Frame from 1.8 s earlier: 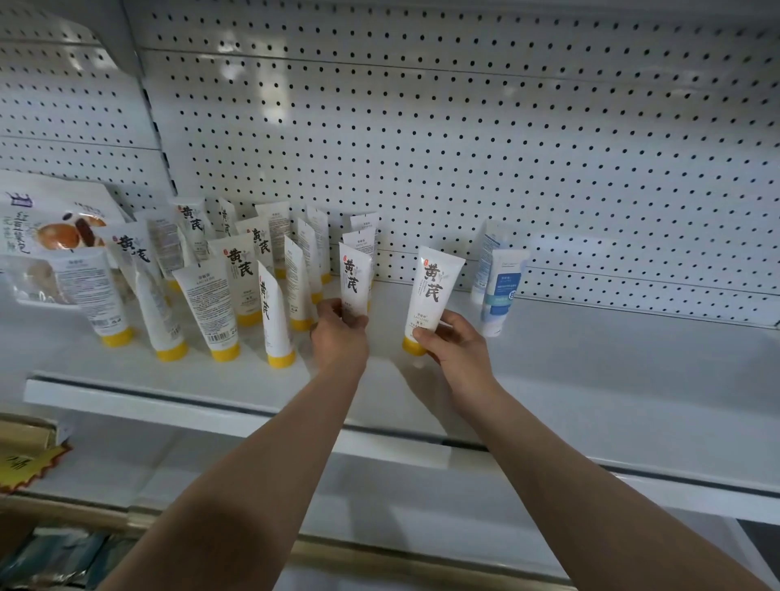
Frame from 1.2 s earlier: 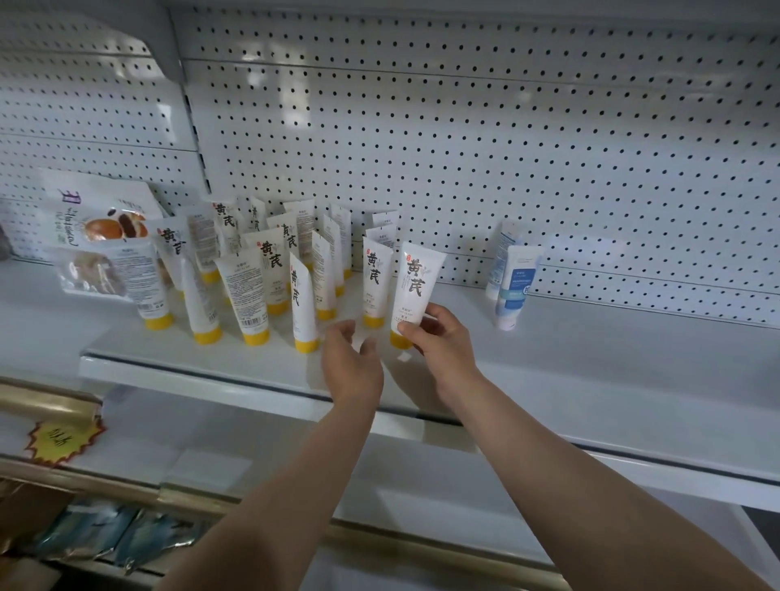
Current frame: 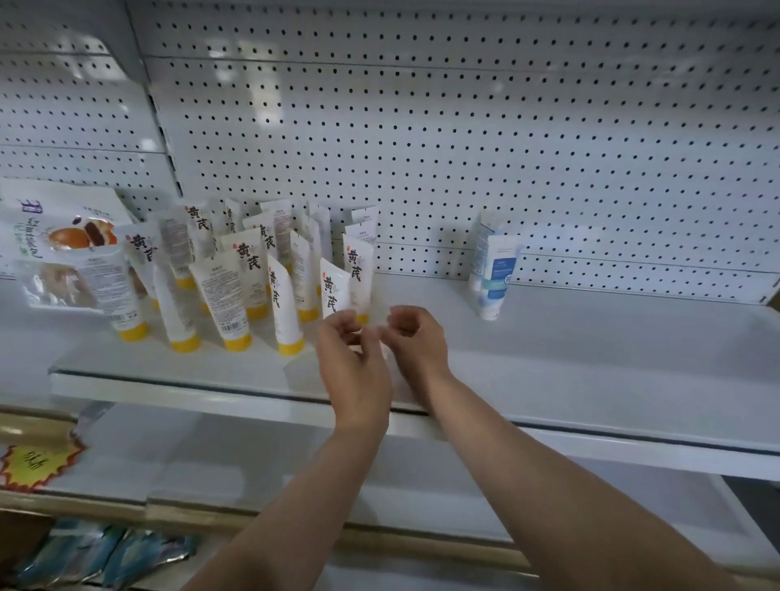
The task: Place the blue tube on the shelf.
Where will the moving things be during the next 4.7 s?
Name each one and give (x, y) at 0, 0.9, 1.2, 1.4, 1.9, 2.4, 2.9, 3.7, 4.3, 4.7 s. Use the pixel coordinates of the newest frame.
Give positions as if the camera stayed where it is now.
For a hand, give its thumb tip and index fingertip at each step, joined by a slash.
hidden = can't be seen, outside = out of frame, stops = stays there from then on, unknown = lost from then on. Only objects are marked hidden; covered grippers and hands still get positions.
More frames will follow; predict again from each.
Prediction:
blue and white tube: (497, 277) (498, 272) (461, 262) (436, 252) (416, 239) stops
blue and white tube: (484, 247) (484, 247) (484, 247) (484, 247) (484, 247) (484, 247) (486, 241) (433, 255) (489, 249) (485, 245)
left hand: (364, 328)/(353, 315) (479, 283)/(476, 278) (447, 286)/(441, 281) (428, 286)/(423, 281) (417, 283)/(414, 284) (418, 282)/(415, 283) (421, 282)/(420, 285) (401, 283)/(405, 289) (440, 264)/(403, 260) (428, 269)/(395, 262)
right hand: (377, 332)/(390, 313) (482, 302)/(492, 289) (445, 294)/(461, 285) (427, 283)/(443, 273) (406, 267)/(422, 257) (429, 269)/(441, 267) (471, 271)/(485, 266) (419, 288)/(430, 280) (476, 281)/(486, 279) (474, 278)/(486, 271)

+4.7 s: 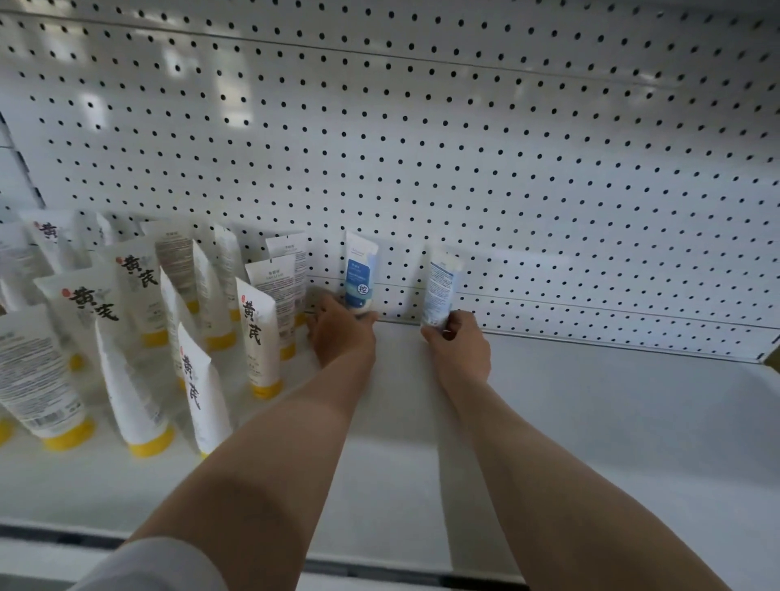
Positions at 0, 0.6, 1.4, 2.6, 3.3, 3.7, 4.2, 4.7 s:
blue and white tube: (440, 291) (436, 288) (427, 289) (415, 290) (413, 281) stops
left hand: (374, 311)/(333, 301) (370, 316)/(346, 310) (356, 318)/(343, 316) (379, 323)/(339, 313) (466, 354)/(404, 337) outside/(711, 519) outside outside
right hand: (429, 328)/(444, 317) (426, 325)/(437, 316) (417, 327)/(429, 320) (409, 326)/(420, 319) (518, 363)/(535, 368) outside outside outside

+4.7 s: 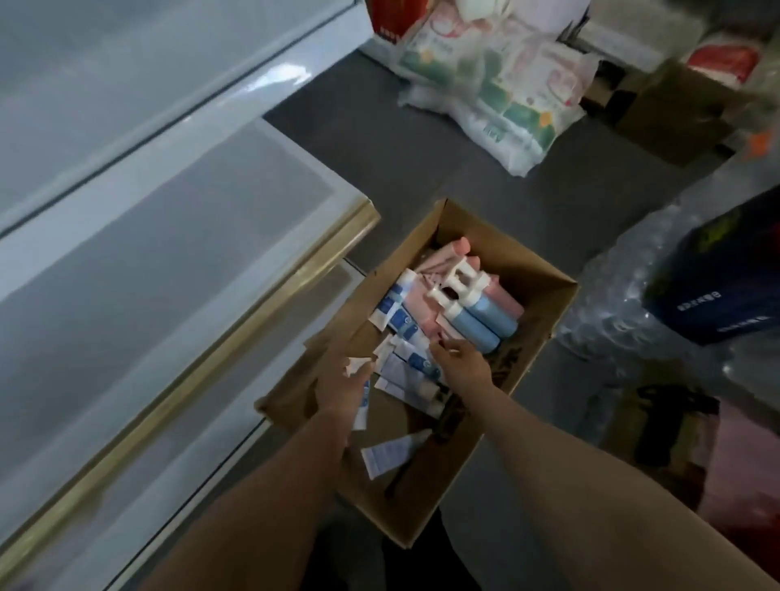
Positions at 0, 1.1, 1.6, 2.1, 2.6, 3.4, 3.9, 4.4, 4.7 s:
blue and white tube: (361, 396) (368, 387) (258, 390) outside outside outside outside outside outside
blue and white tube: (419, 362) (431, 350) (365, 368) outside outside outside outside outside outside
left hand: (372, 359)/(354, 363) (385, 397)/(370, 411) (290, 417)/(268, 399) outside outside outside outside outside outside
right hand: (432, 341)/(438, 350) (434, 369)/(448, 363) (353, 402)/(382, 375) outside outside outside outside outside outside

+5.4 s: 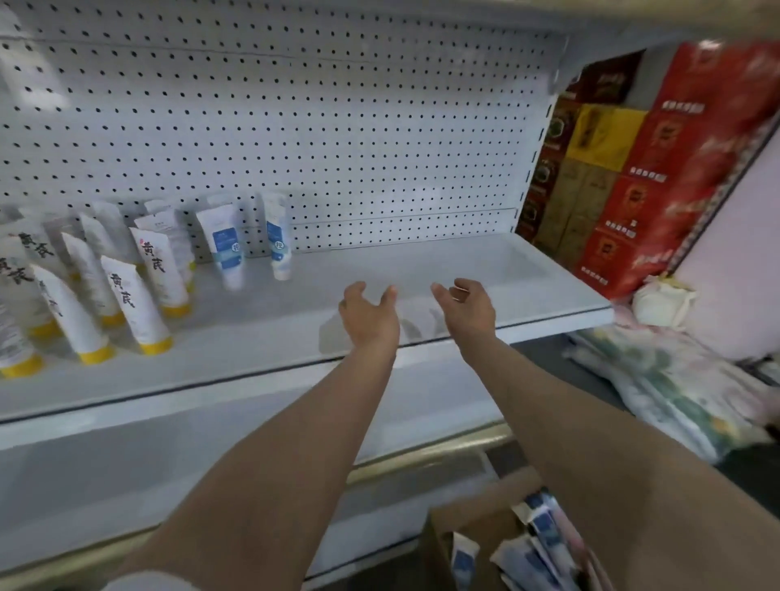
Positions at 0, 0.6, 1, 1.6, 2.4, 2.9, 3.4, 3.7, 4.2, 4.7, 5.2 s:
blue and white tube: (463, 561) (463, 561) (463, 562) (463, 564) (518, 489) (495, 336) (286, 257) (232, 257) (225, 262) stops
blue and white tube: (524, 567) (524, 567) (524, 567) (527, 573) (589, 510) (565, 344) (385, 266) (309, 250) (288, 256) (286, 257) (283, 261)
left hand: (391, 286)/(364, 284) (548, 439)/(530, 420) (514, 528)/(484, 520) outside/(447, 581) (538, 512)/(520, 510) (508, 358)/(488, 356) (307, 283)/(288, 284) (251, 282)/(232, 283) (240, 290)/(226, 282) (241, 293)/(224, 282) (302, 297)/(243, 289)
right hand: (436, 283)/(455, 282) (598, 450)/(607, 461) (569, 545)/(576, 565) (544, 588)/(558, 590) (578, 533)/(580, 533) (544, 386)/(549, 369) (373, 303)/(384, 285) (305, 286)/(315, 267) (281, 286)/(295, 271) (278, 287)/(297, 274) (356, 281)/(373, 266)

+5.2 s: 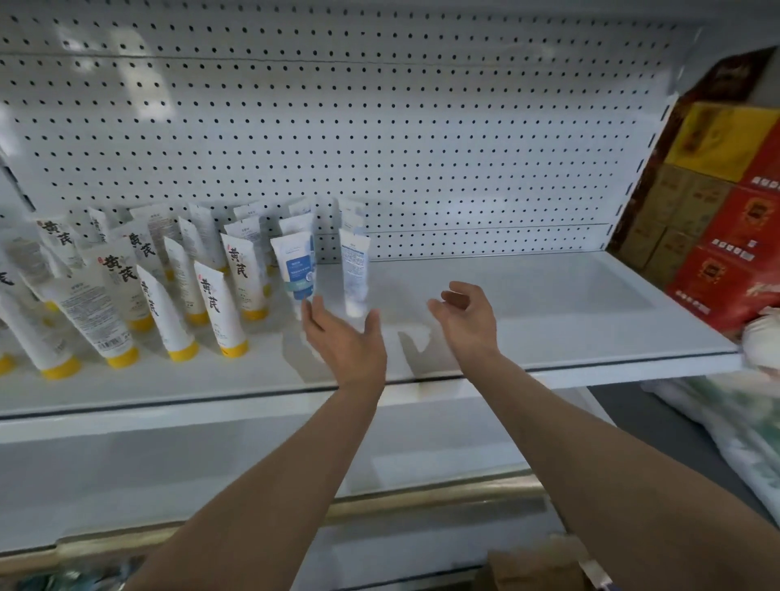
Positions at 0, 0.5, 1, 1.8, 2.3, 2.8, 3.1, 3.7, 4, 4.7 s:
blue and white tube: outside outside outside outside outside (622, 492) (509, 370) (292, 295) stops
blue and white tube: outside outside outside outside outside (701, 502) (615, 370) (384, 291) (365, 299) (355, 300)
left hand: (374, 313)/(317, 301) (624, 429)/(584, 402) outside outside outside (630, 512)/(603, 502) (520, 391)/(501, 392) (313, 318)/(300, 317) stops
right hand: (431, 300)/(450, 285) (674, 429)/(683, 421) outside outside outside (673, 540)/(667, 525) (581, 413)/(586, 396) (367, 329)/(383, 307) (352, 330)/(372, 310) (345, 331)/(370, 314)

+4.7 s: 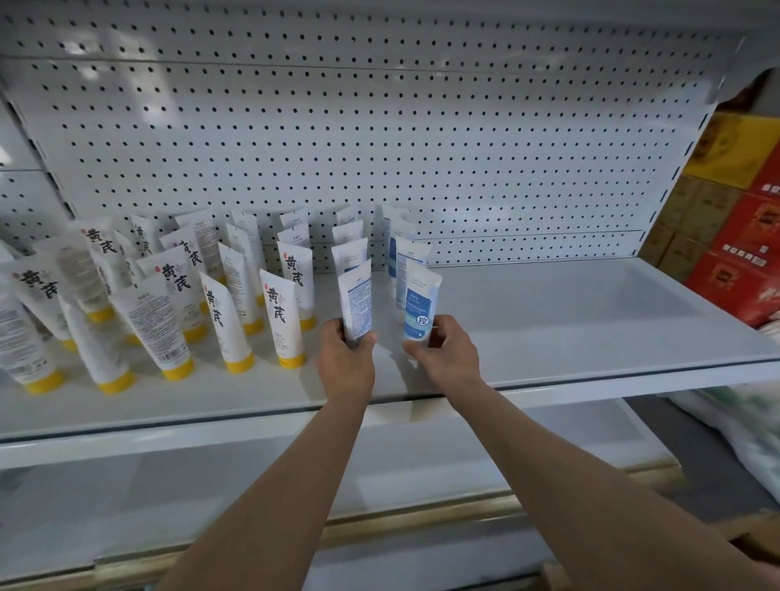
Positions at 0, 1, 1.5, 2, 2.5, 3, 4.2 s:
blue and white tube: outside outside outside outside outside outside (711, 554)
left hand: (371, 332)/(351, 324) (524, 359)/(464, 343) (737, 515)/(684, 493) outside outside outside (741, 577)/(731, 575)
right hand: (404, 340)/(425, 322) (543, 355)/(555, 339) (779, 508)/(779, 509) outside outside outside outside/(772, 583)

